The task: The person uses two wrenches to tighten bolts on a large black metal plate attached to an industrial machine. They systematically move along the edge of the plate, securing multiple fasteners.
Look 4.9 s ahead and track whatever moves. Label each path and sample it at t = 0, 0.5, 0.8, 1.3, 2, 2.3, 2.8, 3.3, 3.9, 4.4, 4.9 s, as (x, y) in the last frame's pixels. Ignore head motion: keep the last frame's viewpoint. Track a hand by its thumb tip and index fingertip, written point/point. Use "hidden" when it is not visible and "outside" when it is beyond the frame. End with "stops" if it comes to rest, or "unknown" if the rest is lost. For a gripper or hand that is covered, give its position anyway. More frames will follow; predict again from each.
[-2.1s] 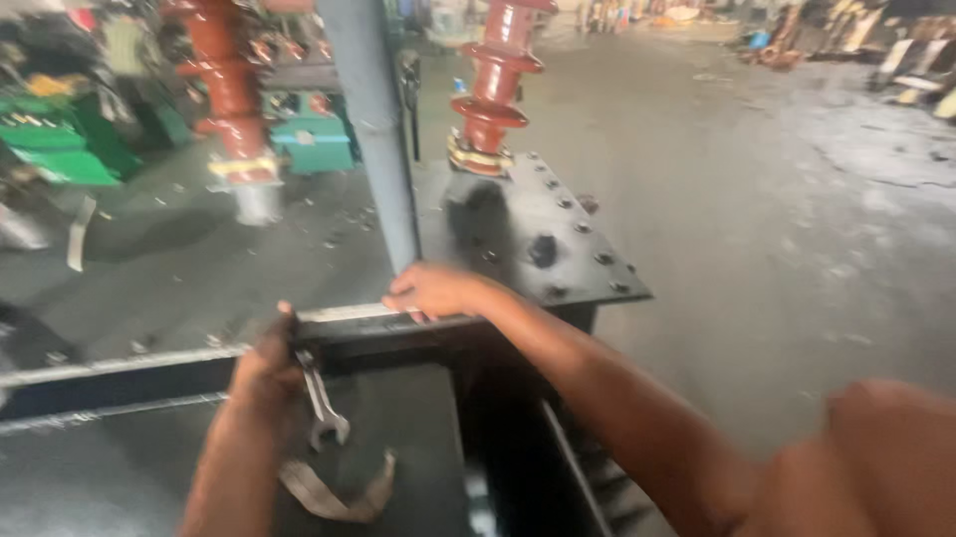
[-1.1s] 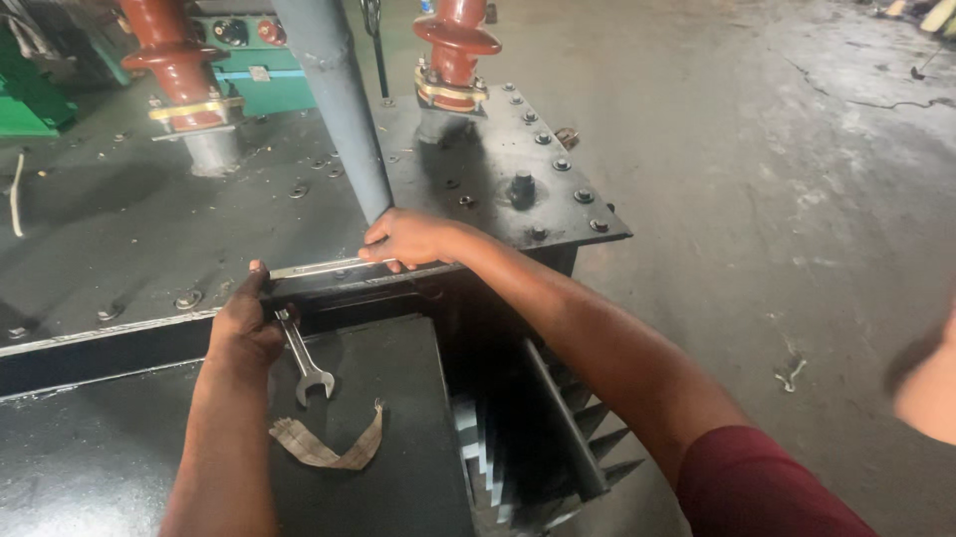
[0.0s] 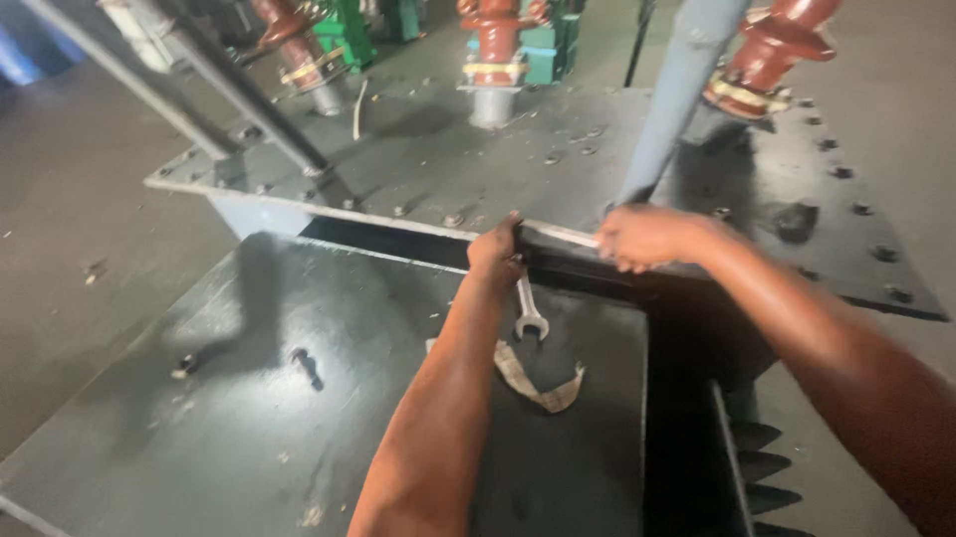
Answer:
long steel ring spanner: (583, 239) (541, 262) (568, 217) (547, 221) (563, 235) (569, 236) (580, 214) (553, 158) (520, 197) stops
steel open-end wrench: (526, 298) (525, 293) (510, 294) (524, 280) (536, 275) (541, 273) (540, 280) (553, 273) (549, 275) stops
left hand: (515, 208)/(515, 222) (512, 200)/(524, 210) (509, 196)/(516, 210) (516, 191)/(532, 208) (550, 187)/(554, 205) (530, 186)/(536, 197) (521, 175)/(534, 188) (503, 184)/(524, 190) (498, 188)/(519, 196) (497, 191)/(517, 200) (496, 195)/(517, 204)
right hand: (603, 249)/(604, 258) (533, 262)/(536, 277) (587, 223)/(594, 230) (549, 253)/(556, 255) (547, 236)/(539, 252) (563, 228)/(566, 251) (594, 235)/(601, 237) (557, 176)/(572, 187) (541, 200)/(530, 195) (535, 205)/(534, 205) (534, 204)/(535, 204)

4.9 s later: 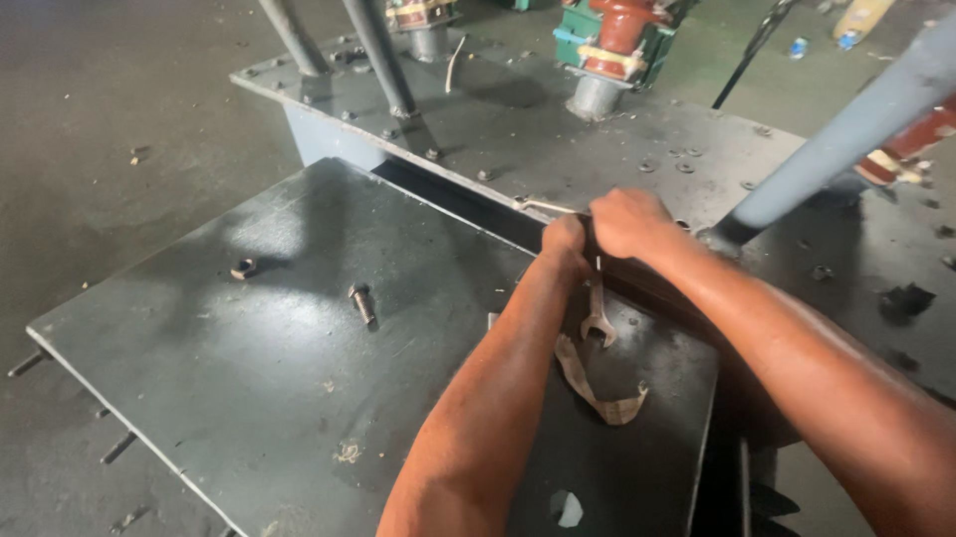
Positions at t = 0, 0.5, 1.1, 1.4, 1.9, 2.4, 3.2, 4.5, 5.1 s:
long steel ring spanner: (595, 213) (591, 216) (649, 218) (658, 237) (671, 252) (661, 277) (673, 260) (628, 296) (579, 287)
steel open-end wrench: (596, 298) (597, 300) (590, 301) (585, 303) (570, 303) stops
left hand: (572, 203)/(587, 217) (570, 205)/(586, 218) (563, 199)/(577, 209) (592, 202)/(592, 215) (591, 201)/(576, 227) (591, 206)/(584, 230) (594, 210)/(589, 219) (594, 211)/(588, 223) (593, 217)/(586, 238)
right hand: (610, 223)/(609, 223) (609, 226)/(609, 226) (641, 212)/(665, 235) (653, 238)/(664, 245) (683, 260)/(700, 259) (680, 278)/(684, 295) (691, 270)/(686, 286) (636, 322)/(620, 317) (562, 283)/(571, 294)

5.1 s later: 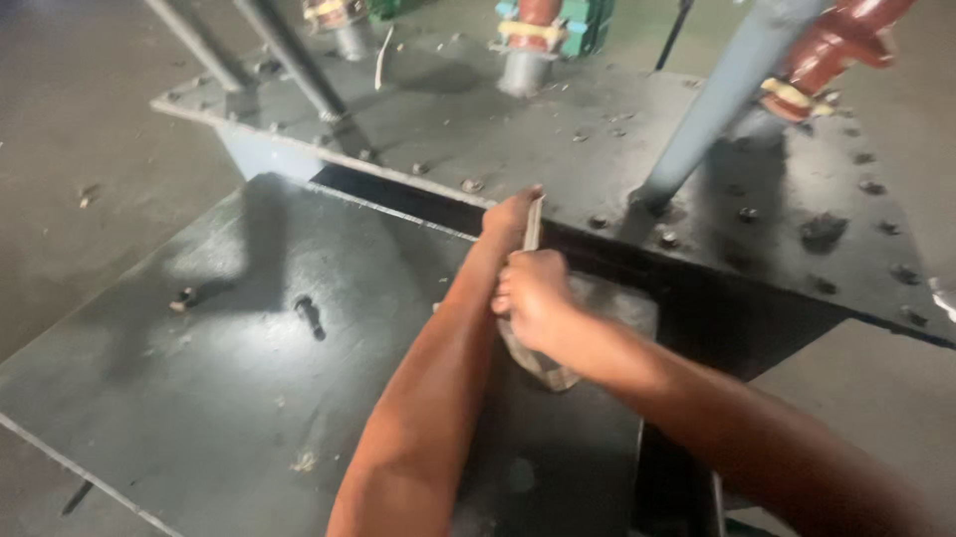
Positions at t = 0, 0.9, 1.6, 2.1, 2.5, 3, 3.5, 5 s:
long steel ring spanner: (530, 254) (624, 220) (634, 209) (615, 224) (555, 259) (632, 206) (621, 220) (582, 248)
right hand: (513, 252)/(523, 261) (642, 225)/(626, 241) (653, 210)/(641, 229) (638, 226)/(621, 245) (553, 271)/(560, 284) (661, 204)/(658, 222) (633, 229)/(653, 227) (576, 245)/(563, 257)

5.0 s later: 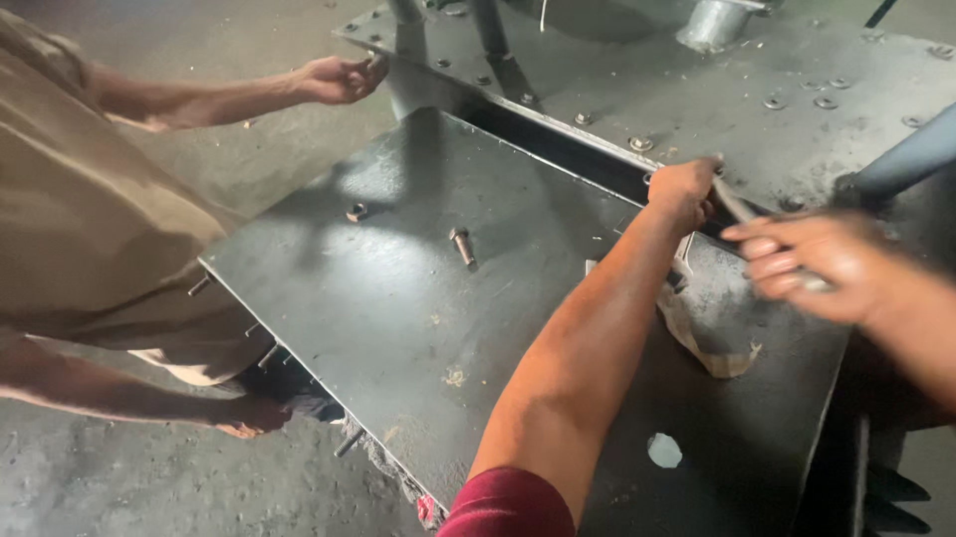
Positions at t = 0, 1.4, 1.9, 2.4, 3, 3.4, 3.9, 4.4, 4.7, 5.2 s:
long steel ring spanner: (762, 231) hidden (782, 217) (757, 225) (738, 229) (815, 270) outside outside outside (788, 175)
steel open-end wrench: (683, 254) (686, 256) hidden hidden hidden (654, 232) (690, 241) (733, 270) (745, 273) (762, 285)
left hand: (722, 151)/(716, 173) (698, 189)/(687, 186) (727, 146)/(697, 181) (711, 142)/(685, 175) (713, 137)/(707, 164) (705, 163)/(708, 177) (736, 209)/(743, 214) (768, 228)/(784, 225) (778, 200)/(796, 197) (787, 198)/(800, 191)

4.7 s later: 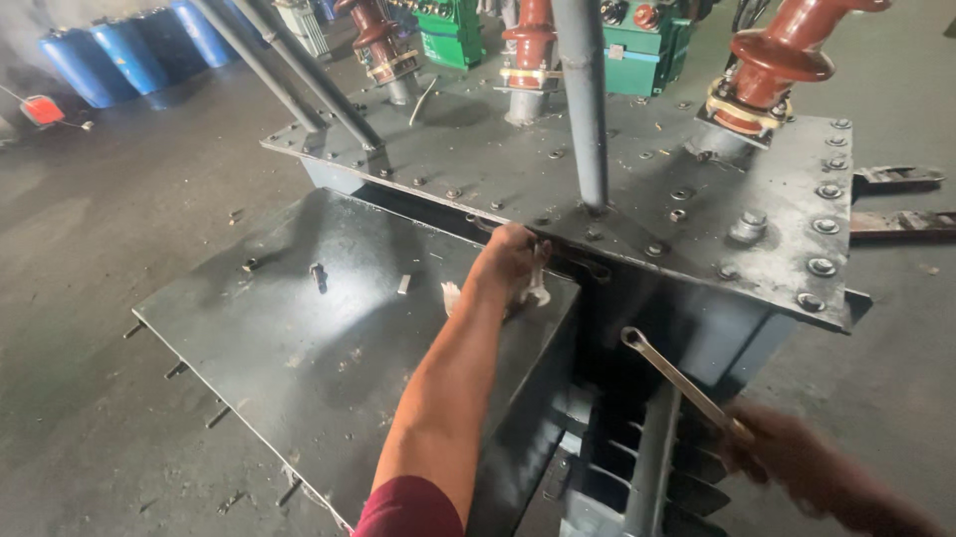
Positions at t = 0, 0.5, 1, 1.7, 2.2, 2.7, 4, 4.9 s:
long steel ring spanner: (690, 392) (534, 202) (541, 216) (529, 215) (531, 213) (539, 209) (538, 209) (574, 195)
right hand: (727, 436)/(729, 457) (538, 212)/(559, 210) (557, 220)/(551, 208) (540, 222)/(544, 223) (540, 216)/(542, 221) (550, 214)/(553, 216) (537, 211)/(544, 214) (574, 202)/(584, 204)

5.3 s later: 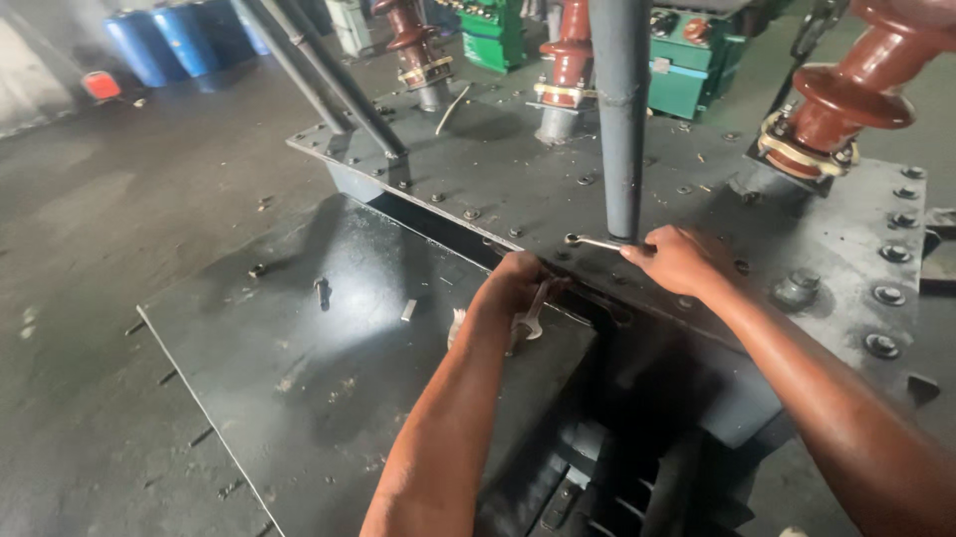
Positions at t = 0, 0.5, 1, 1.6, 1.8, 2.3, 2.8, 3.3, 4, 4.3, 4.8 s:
long steel ring spanner: (632, 249) (626, 251) (640, 279) (597, 305) (602, 303) (636, 276) (642, 243) (644, 259) (580, 295) (604, 298) (673, 253)
steel open-end wrench: (535, 309) (537, 310) (565, 322) (558, 327) (558, 325) (569, 329) (576, 322) stops
left hand: (557, 257)/(566, 258) (552, 266)/(572, 271) (557, 261)/(576, 258) (567, 244)/(568, 253) (568, 239)/(571, 247) (580, 239)/(584, 246) (578, 234)/(581, 249) (580, 231)/(582, 245) (582, 230)/(586, 249) (578, 230)/(582, 251) (572, 229)/(578, 247)
right hand: (625, 247)/(651, 257) (619, 253)/(642, 245) (629, 273)/(639, 286) (587, 292)/(581, 304) (593, 294)/(591, 307) (629, 278)/(640, 283) (643, 242)/(659, 250) (644, 254)/(658, 256) (579, 302)/(582, 314) (606, 308)/(604, 308) (691, 254)/(690, 256)

